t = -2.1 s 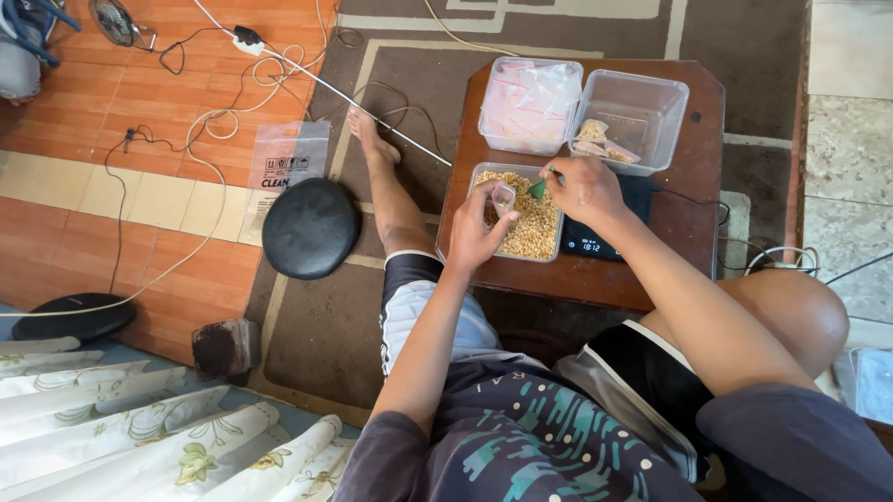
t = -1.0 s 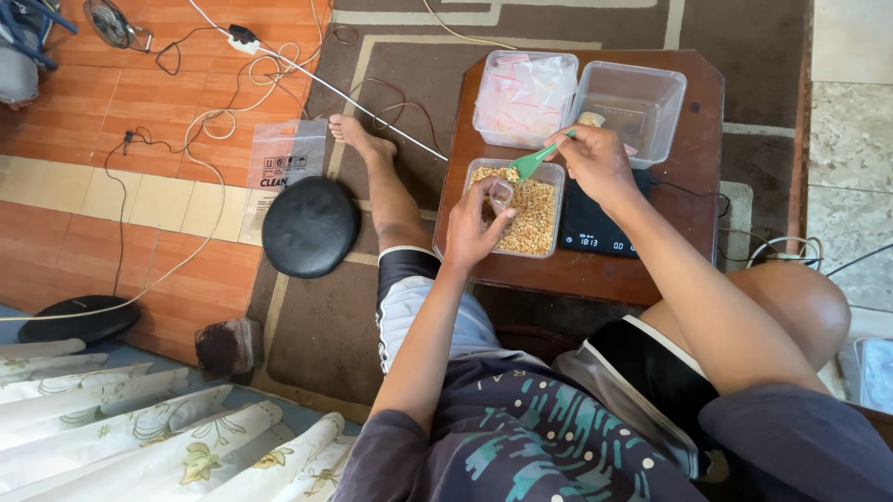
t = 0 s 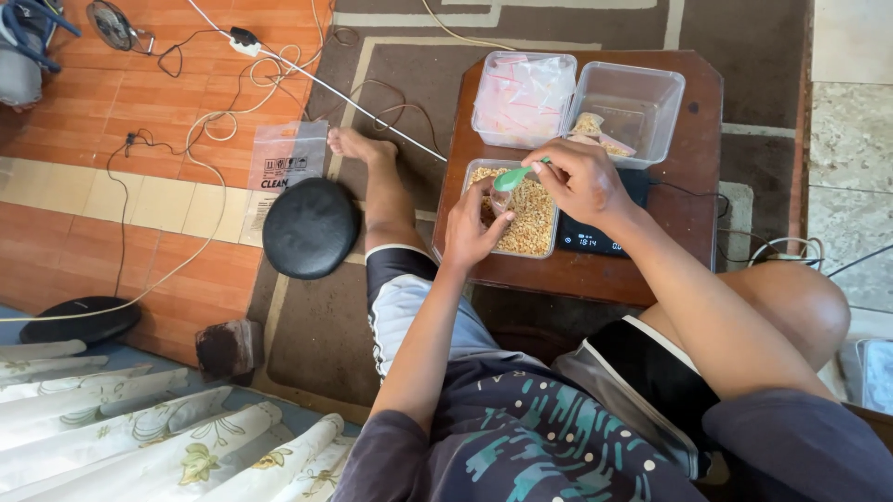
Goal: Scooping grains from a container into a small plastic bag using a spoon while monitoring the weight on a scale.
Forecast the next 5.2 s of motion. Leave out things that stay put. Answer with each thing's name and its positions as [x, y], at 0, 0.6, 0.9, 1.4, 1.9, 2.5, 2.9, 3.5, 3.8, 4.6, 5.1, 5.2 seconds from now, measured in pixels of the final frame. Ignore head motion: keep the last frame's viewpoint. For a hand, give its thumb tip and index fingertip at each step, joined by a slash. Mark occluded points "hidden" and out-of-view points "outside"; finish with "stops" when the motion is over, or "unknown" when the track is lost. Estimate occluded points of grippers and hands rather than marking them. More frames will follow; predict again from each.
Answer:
green plastic spoon: [516, 176] [543, 177] stops
right hand: [539, 160]/[523, 162] [555, 168]/[549, 165] [569, 151]/[568, 144] [570, 184]/[579, 181] [575, 169]/[574, 175] [568, 173]/[575, 176] [558, 168]/[556, 162] [588, 194]/[598, 209] [594, 177]/[602, 187] [594, 208]/[614, 200] [574, 210]/[578, 175] [564, 197]/[572, 166]

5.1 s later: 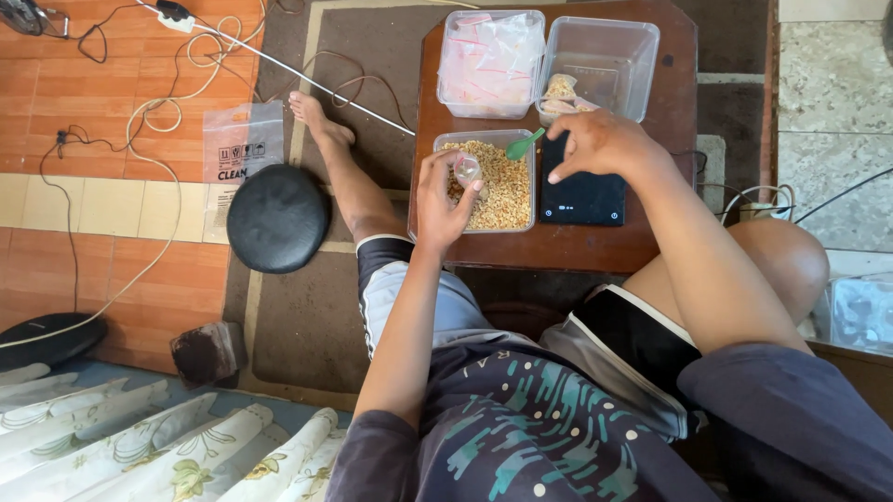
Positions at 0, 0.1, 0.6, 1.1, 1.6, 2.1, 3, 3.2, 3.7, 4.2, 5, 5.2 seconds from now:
green plastic spoon: [525, 144] [525, 144] [522, 159] [528, 157] [532, 149] [507, 152] [641, 238] [640, 248] hidden hidden [567, 131] [530, 141]
small clear plastic bag: [466, 170] [466, 171] [479, 177] [489, 183] stops
left hand: [482, 182]/[464, 159] [483, 181]/[465, 160] [496, 186]/[479, 163] [512, 202]/[490, 167] stops
right hand: [553, 180]/[555, 141] [542, 167]/[548, 132] [515, 150]/[513, 146] [533, 132]/[530, 137] [550, 119]/[542, 127] [529, 128]/[516, 134] [594, 196]/[599, 206] [593, 206]/[598, 218] [628, 175]/[621, 173] [615, 212]/[637, 169] [567, 115]/[555, 113] [534, 124]/[531, 128]

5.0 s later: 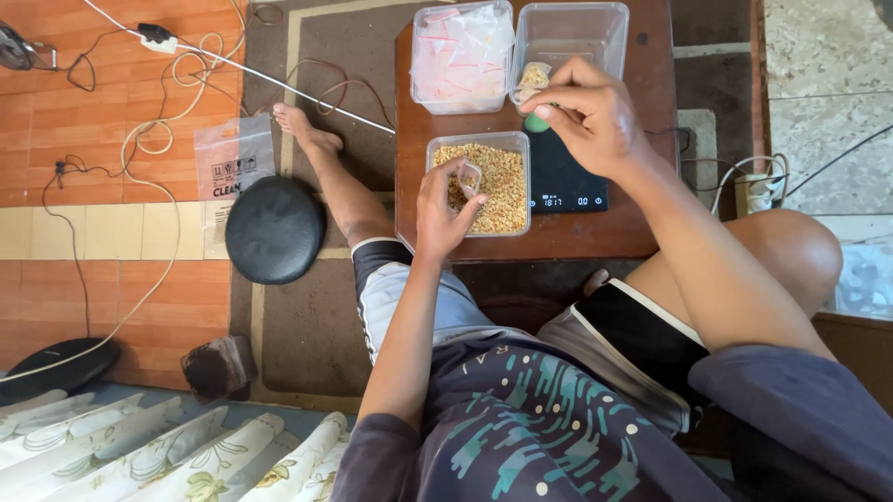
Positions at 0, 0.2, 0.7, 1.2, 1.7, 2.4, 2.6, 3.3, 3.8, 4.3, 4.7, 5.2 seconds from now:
green plastic spoon: [537, 121] [504, 134] [504, 157] [504, 154] [505, 138] [484, 146] [480, 148] [508, 131] [503, 153] [507, 154] [513, 133] [493, 137]
right hand: [535, 105]/[523, 104] [506, 117]/[504, 121] [502, 139]/[508, 149] [505, 130]/[507, 145] [521, 102]/[513, 120] [505, 111]/[491, 122] [497, 116]/[487, 128] [518, 103]/[515, 112] [508, 133]/[512, 143] [513, 132]/[513, 144] [538, 94]/[524, 108] [520, 100]/[504, 112]

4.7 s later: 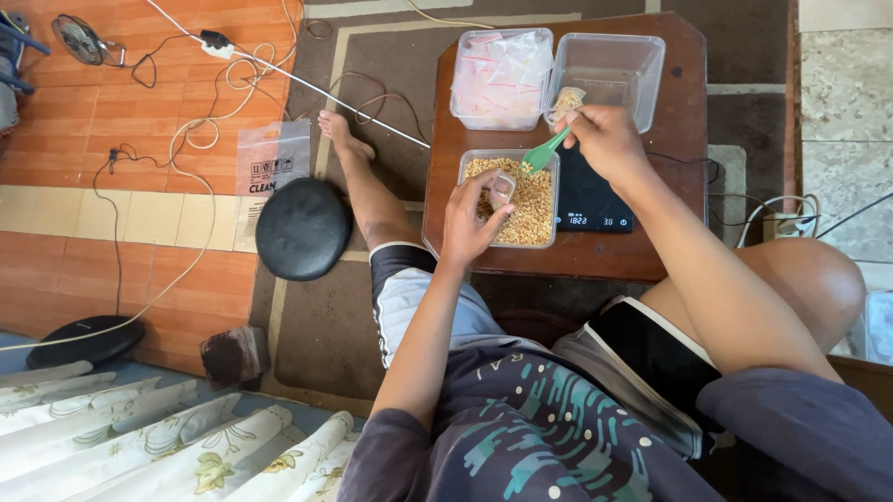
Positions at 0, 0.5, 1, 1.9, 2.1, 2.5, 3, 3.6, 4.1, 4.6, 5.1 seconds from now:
green plastic spoon: [546, 149] [527, 150] [513, 163] [543, 165] [542, 168] [538, 170] [544, 167] [536, 150] [515, 158] [509, 163] [529, 145]
right hand: [573, 114]/[558, 126] [556, 117]/[540, 128] [534, 136]/[520, 145] [551, 144]/[549, 152] [548, 149]/[547, 158] [544, 153]/[544, 162] [557, 145]/[550, 156] [568, 123]/[550, 130] [543, 134]/[525, 138] [537, 139]/[519, 144] [557, 124]/[543, 131]

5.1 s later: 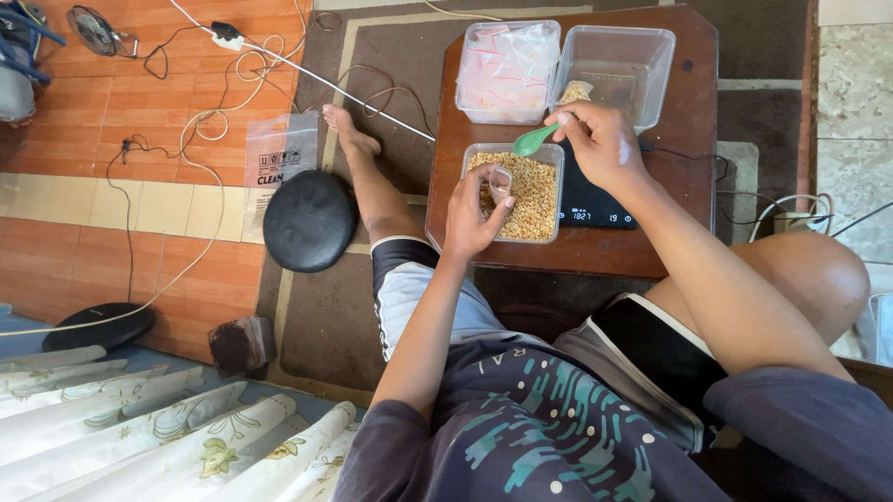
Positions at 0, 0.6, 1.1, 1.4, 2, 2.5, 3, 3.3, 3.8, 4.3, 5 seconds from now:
green plastic spoon: [534, 139] [537, 171] [542, 139] [543, 141] [535, 140] [523, 150] [533, 136] [549, 147] [545, 156] stops
right hand: [563, 118]/[549, 125] [547, 147]/[544, 158] [573, 108]/[557, 117] [575, 106]/[558, 116] [569, 108]/[551, 116] [555, 119]/[536, 126] [562, 114]/[545, 119] [561, 131]/[556, 137] [549, 145]/[549, 150] [547, 144]/[549, 148] [542, 147]/[542, 153]

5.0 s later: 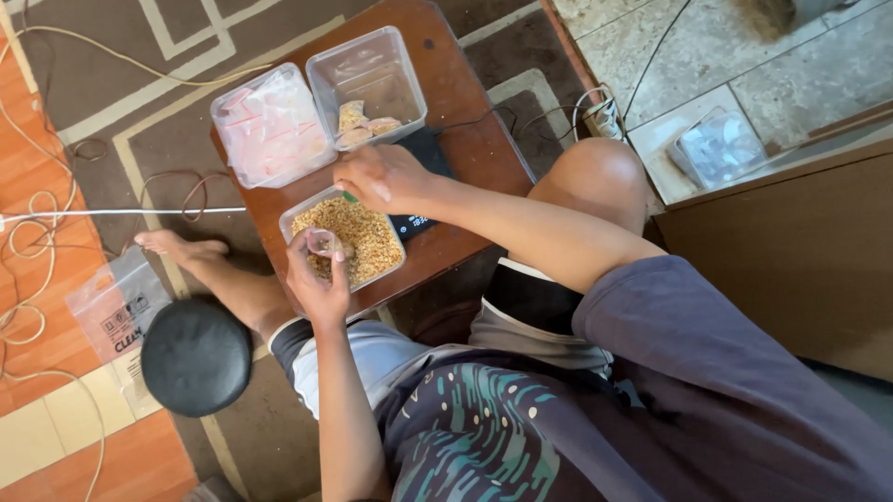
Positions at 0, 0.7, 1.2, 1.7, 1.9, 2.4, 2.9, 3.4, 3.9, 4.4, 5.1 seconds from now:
green plastic spoon: [349, 195] [351, 208] [343, 184] [328, 192] [323, 198] [308, 224] [351, 194] [353, 202] [337, 187] [336, 189] [326, 190]
right hand: [342, 185]/[347, 189] [342, 193]/[354, 202] [339, 143]/[338, 165] [327, 150]/[323, 170] [323, 157]/[321, 178] [321, 187]/[313, 202] [344, 182]/[350, 188] [348, 179]/[350, 192] [338, 148]/[332, 164] [336, 148]/[330, 168] [332, 149]/[324, 167]

